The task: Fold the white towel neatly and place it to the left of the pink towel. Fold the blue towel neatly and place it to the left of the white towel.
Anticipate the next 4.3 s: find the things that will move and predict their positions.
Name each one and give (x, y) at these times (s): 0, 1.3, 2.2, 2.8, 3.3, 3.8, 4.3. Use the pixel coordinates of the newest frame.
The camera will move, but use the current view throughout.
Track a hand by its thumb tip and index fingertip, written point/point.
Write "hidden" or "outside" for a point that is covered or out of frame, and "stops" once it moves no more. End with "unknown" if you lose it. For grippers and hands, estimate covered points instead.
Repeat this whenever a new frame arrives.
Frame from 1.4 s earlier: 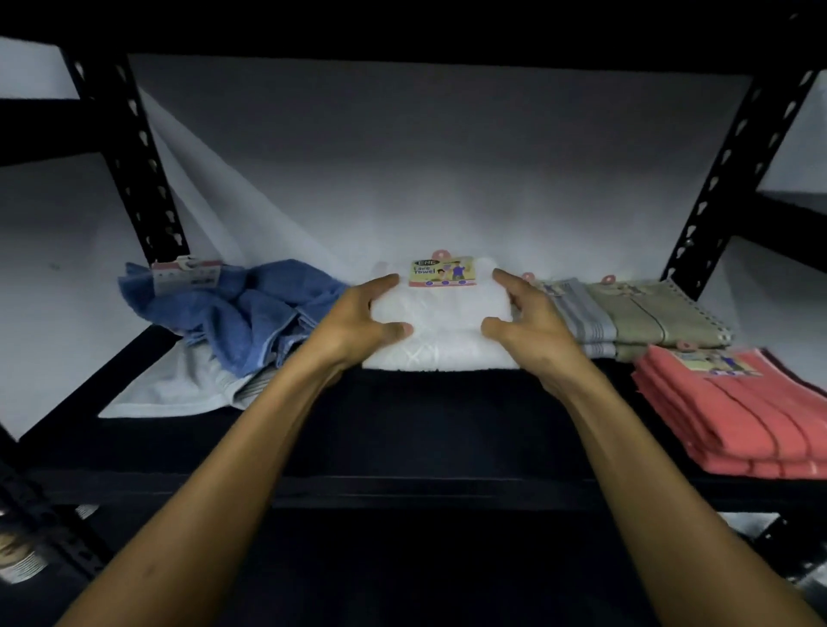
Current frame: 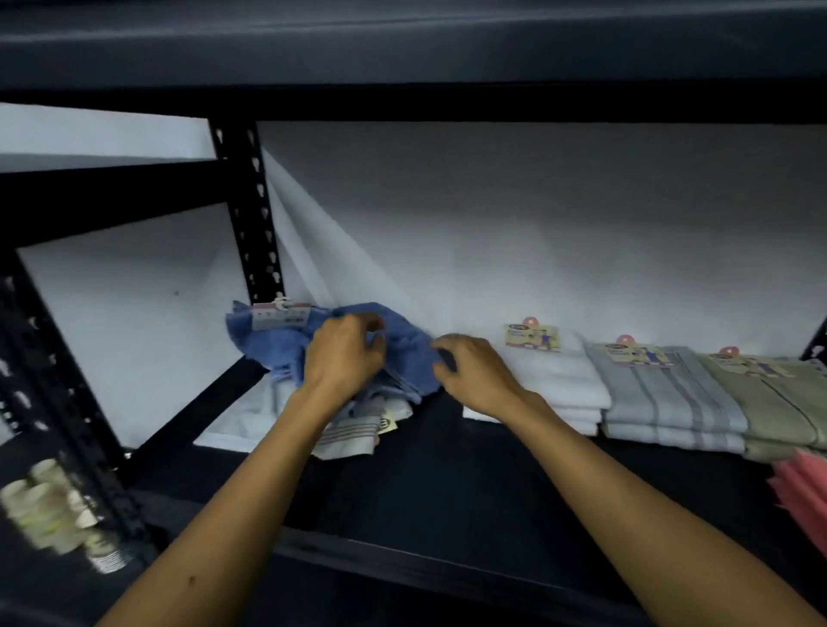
blue face towel: (287, 343) (316, 335) (563, 385) (581, 510) (580, 513) (595, 542) (569, 505)
left hand: (375, 334)/(381, 324) (327, 250)/(311, 216) (450, 362)/(452, 343) (477, 435)/(481, 416) (526, 588)/(498, 459) (453, 536)/(472, 522) (444, 422)/(444, 406)
right hand: (441, 363)/(432, 347) (354, 266)/(352, 247) (725, 326)/(707, 301) (721, 503)/(740, 471) (641, 508)/(640, 454) (755, 625)/(731, 580) (704, 446)/(701, 439)

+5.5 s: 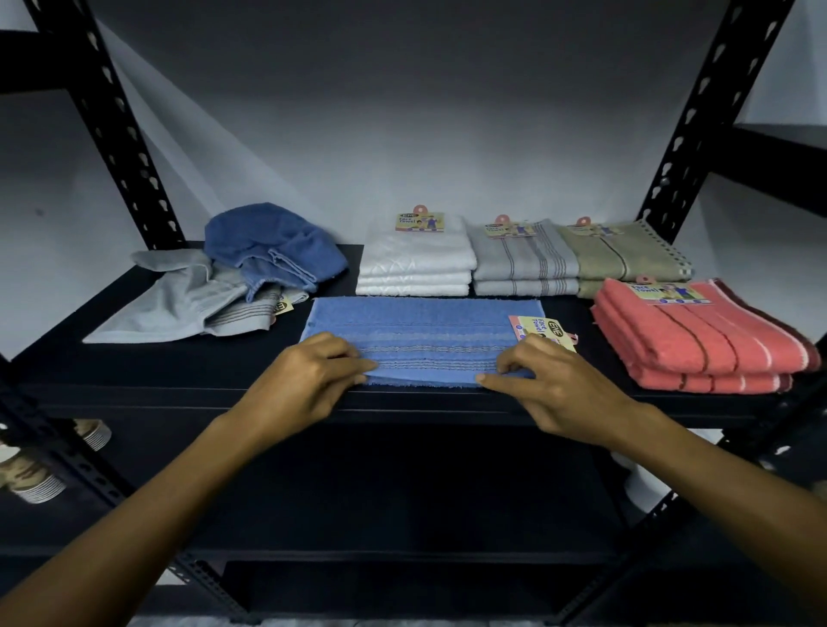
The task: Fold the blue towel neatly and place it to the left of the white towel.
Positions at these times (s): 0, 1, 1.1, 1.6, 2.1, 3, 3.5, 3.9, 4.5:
blue face towel: (426, 340) (433, 337) (435, 338) (427, 345) (420, 440) (465, 402) (483, 334) (425, 287) (396, 347)
left hand: (363, 376)/(377, 367) (267, 338)/(301, 319) (285, 322)/(316, 304) (314, 326)/(320, 288) (317, 525)/(343, 437) (415, 381)/(419, 355) (429, 261)/(419, 256) (371, 226)/(371, 215) (338, 384)/(340, 360)
right hand: (516, 379)/(482, 373) (506, 402)/(490, 368) (421, 424)/(416, 377) (321, 393)/(331, 368) (451, 445)/(457, 417) (520, 388)/(522, 349) (550, 271)/(547, 253) (478, 231)/(476, 226) (460, 369)/(457, 352)

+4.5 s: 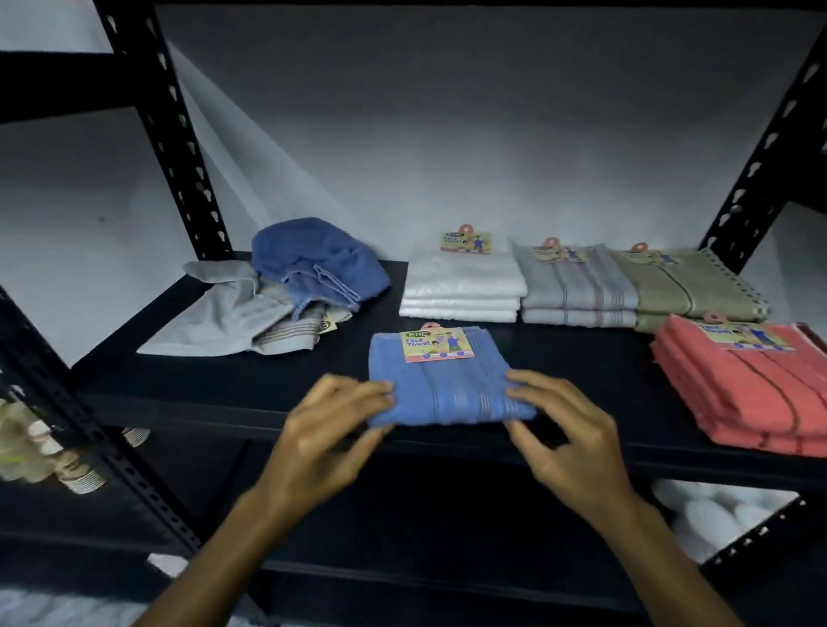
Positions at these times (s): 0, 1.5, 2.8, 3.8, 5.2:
blue face towel: (443, 379) (438, 378) (399, 449) (599, 364) (584, 363)
left hand: (385, 418)/(389, 393) (383, 329)/(374, 342) (371, 447)/(368, 375) (579, 380)/(554, 326) (298, 328)/(284, 280)
right hand: (513, 409)/(510, 391) (480, 337)/(492, 349) (444, 444)/(446, 394) (642, 360)/(633, 319) (346, 314)/(324, 277)

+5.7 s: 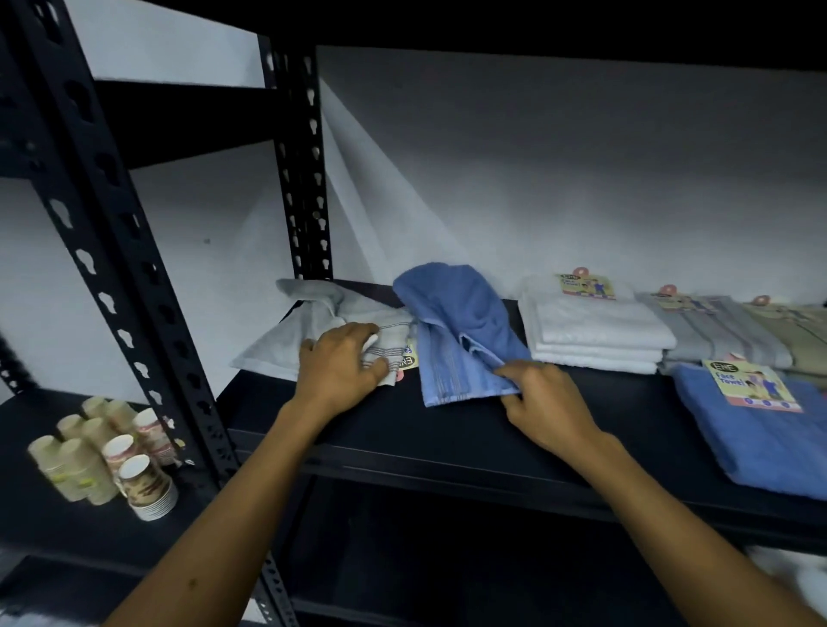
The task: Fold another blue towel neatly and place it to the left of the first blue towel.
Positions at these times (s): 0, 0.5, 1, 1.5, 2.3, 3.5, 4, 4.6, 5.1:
blue face towel: (459, 331) (484, 369) (490, 431) (514, 436) (522, 438) (541, 436) (615, 362) (636, 374) (641, 380)
crumpled light grey towel: (317, 334) (313, 346) (335, 351) stops
left hand: (387, 358)/(377, 331) (416, 337)/(405, 337) (465, 337)/(436, 308) (493, 352)/(502, 346) (501, 354)/(506, 345) (558, 331)/(548, 302) (575, 371)/(580, 349) (599, 306)/(566, 273) (706, 275)/(692, 251)
right hand: (515, 391)/(503, 395) (530, 353)/(526, 360) (528, 420)/(520, 425) (534, 377)/(529, 340) (590, 377)/(588, 366) (625, 359)/(603, 331) (724, 258)/(732, 217) (722, 247)/(720, 229) (739, 247)/(743, 219)

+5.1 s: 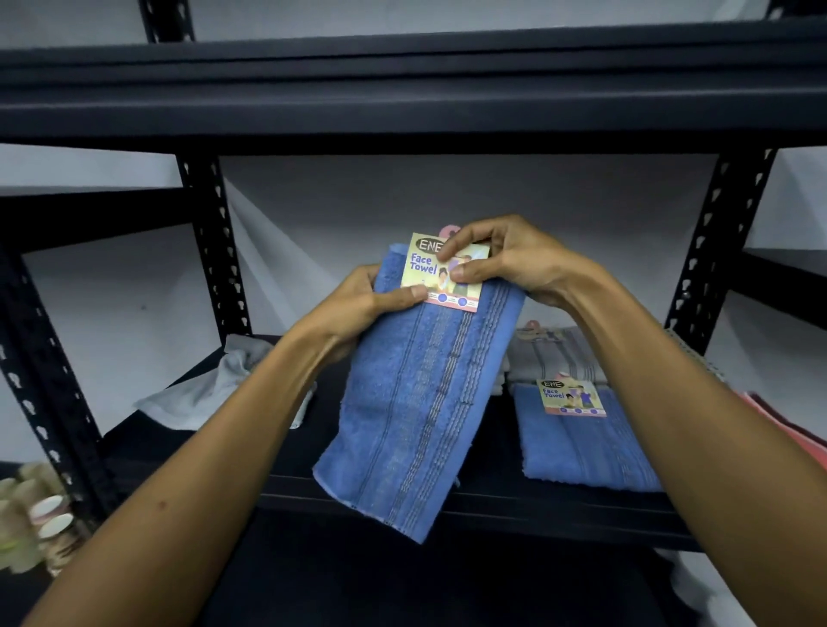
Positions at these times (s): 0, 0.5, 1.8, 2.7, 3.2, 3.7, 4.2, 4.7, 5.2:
blue face towel: (420, 388) (410, 386) (362, 423) (390, 405) (391, 397) (389, 423) (372, 436) (401, 428) (403, 423)
left hand: (429, 301)/(431, 285) (350, 398)/(360, 380) (322, 424)/(299, 438) (334, 450)/(334, 420) (319, 432)/(384, 410) (345, 386)/(352, 388) (325, 362)/(320, 380) (319, 375)/(316, 362) (325, 382)/(314, 349)
right hand: (450, 280)/(442, 260) (494, 327)/(491, 314) (372, 461)/(368, 421) (434, 362)/(428, 365) (414, 329)/(402, 328) (376, 363)/(362, 358) (353, 412)/(345, 395) (478, 408)/(475, 402) (484, 399)/(490, 385)

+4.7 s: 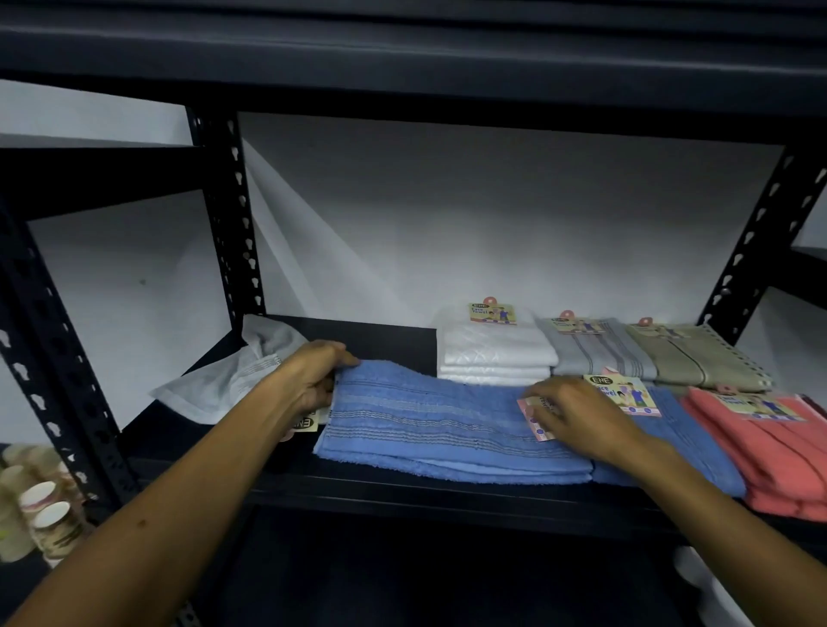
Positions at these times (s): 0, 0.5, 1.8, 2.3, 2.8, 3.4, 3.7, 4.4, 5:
blue face towel: (450, 425) (453, 420) (444, 431) (428, 425) (436, 426) (440, 426) (437, 427) (440, 430) (446, 429)
left hand: (360, 367)/(356, 352) (368, 375)/(354, 338) (331, 419)/(343, 384) (361, 456)/(352, 438) (316, 435)/(348, 430) (346, 428)/(336, 434) (329, 436)/(328, 444) (333, 472)/(332, 467) (467, 432)/(454, 391)
right hand: (532, 406)/(524, 398) (539, 397)/(543, 381) (546, 412)/(553, 377) (511, 473)/(502, 444) (539, 457)/(517, 437) (540, 469)/(535, 459) (544, 452)/(537, 451) (568, 472)/(546, 467) (511, 425)/(492, 400)

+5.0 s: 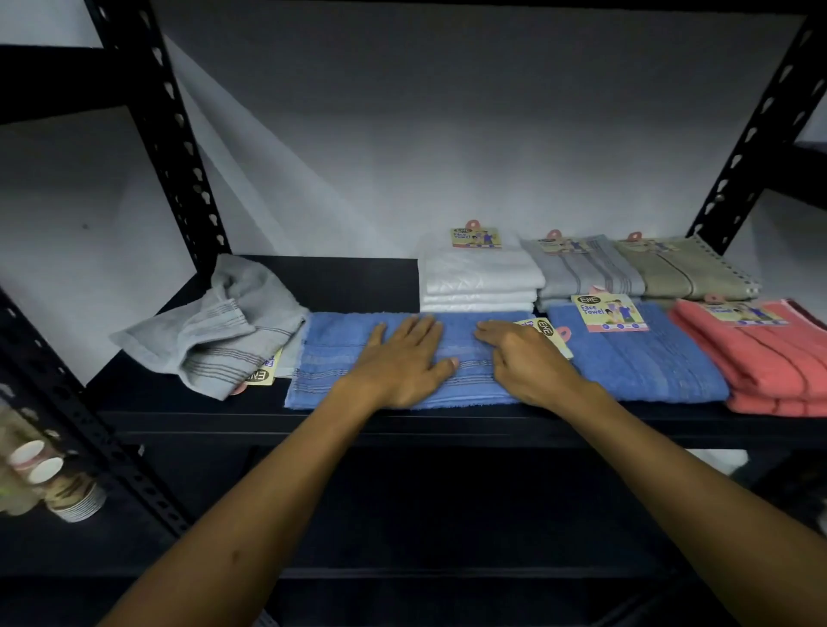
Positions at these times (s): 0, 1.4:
blue face towel: (433, 358) (449, 439)
left hand: (454, 359)/(440, 320) (408, 431)/(406, 382)
right hand: (499, 349)/(479, 326) (496, 439)/(492, 405)

